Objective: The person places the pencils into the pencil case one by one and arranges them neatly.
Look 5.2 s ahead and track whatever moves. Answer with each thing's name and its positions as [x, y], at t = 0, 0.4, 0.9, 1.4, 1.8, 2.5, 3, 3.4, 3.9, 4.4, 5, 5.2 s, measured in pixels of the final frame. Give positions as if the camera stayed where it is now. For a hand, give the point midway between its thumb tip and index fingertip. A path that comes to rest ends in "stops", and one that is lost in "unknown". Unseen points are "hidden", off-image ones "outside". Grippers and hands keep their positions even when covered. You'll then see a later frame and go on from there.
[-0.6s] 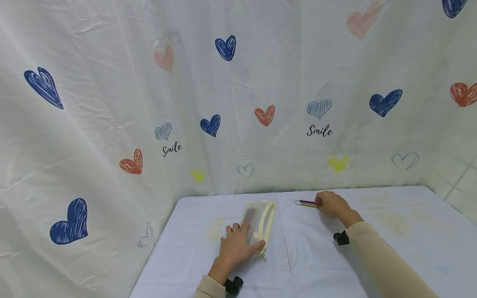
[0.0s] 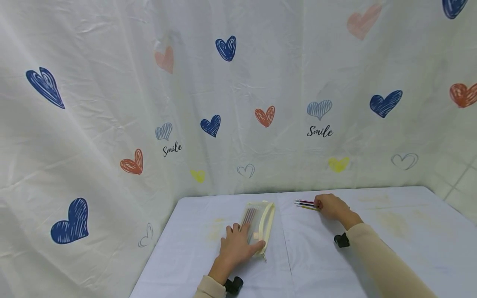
yellow pencil: [317, 209] [318, 210] [319, 210] [312, 212] [301, 215] [288, 218] [280, 224] [277, 228] [274, 230] [270, 230] stops
right hand: [326, 210] [326, 210] [320, 209] [312, 207] [304, 207] [293, 212] [285, 216] [283, 219] [280, 222] [277, 222] stops

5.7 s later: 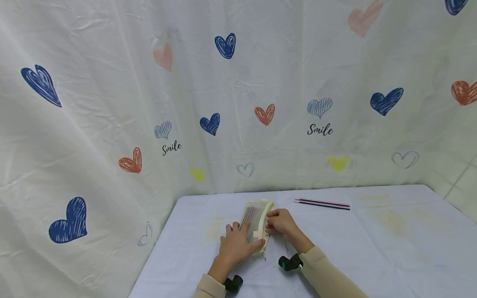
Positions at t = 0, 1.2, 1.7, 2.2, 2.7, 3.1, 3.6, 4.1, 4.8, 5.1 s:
dark blue pencil: [323, 206] [323, 206] [323, 206] [317, 204] [318, 208] [319, 209] [319, 213] [316, 213] [309, 213] [303, 211]
right hand: [274, 220] [307, 204] [325, 204] [327, 205] [327, 208] [326, 209] [321, 211] [317, 209] [314, 205] [309, 204]

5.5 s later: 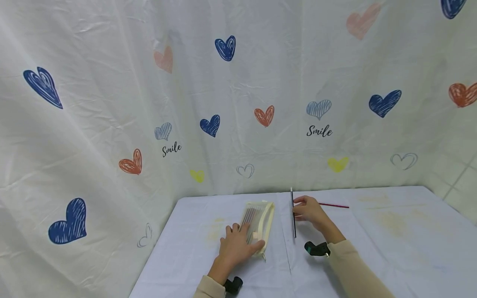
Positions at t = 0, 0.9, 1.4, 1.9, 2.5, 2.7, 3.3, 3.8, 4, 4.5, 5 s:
dark blue pencil: [293, 214] [279, 225] [276, 232] [271, 231] [267, 228] [266, 228] hidden hidden hidden hidden hidden
right hand: [300, 208] [285, 218] [282, 224] [277, 222] [274, 221] [274, 221] [277, 221] [286, 215] [290, 212] [310, 207] [323, 205]

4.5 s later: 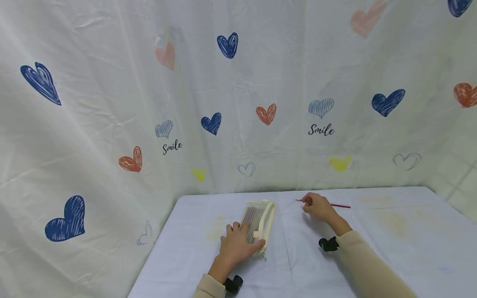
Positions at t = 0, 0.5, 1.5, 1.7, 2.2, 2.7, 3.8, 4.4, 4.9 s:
red pencil: [331, 204] [331, 204] [322, 207] [322, 207] [323, 208] [322, 206] [300, 214] [290, 217] [285, 224]
right hand: [312, 207] [325, 205] [331, 207] [332, 208] [331, 208] [329, 206] [306, 211] [295, 214] [291, 221]

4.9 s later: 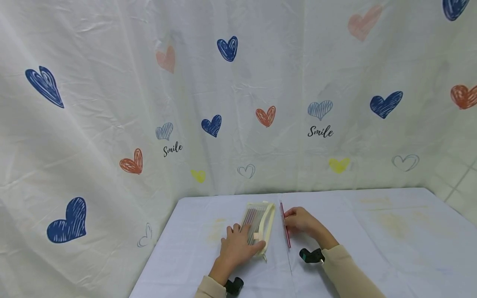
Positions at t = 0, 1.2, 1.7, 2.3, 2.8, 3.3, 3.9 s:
red pencil: [285, 225] [274, 229] [268, 229] hidden hidden hidden hidden
right hand: [291, 222] [279, 226] [275, 224] [274, 225] [277, 224] [287, 214] unknown

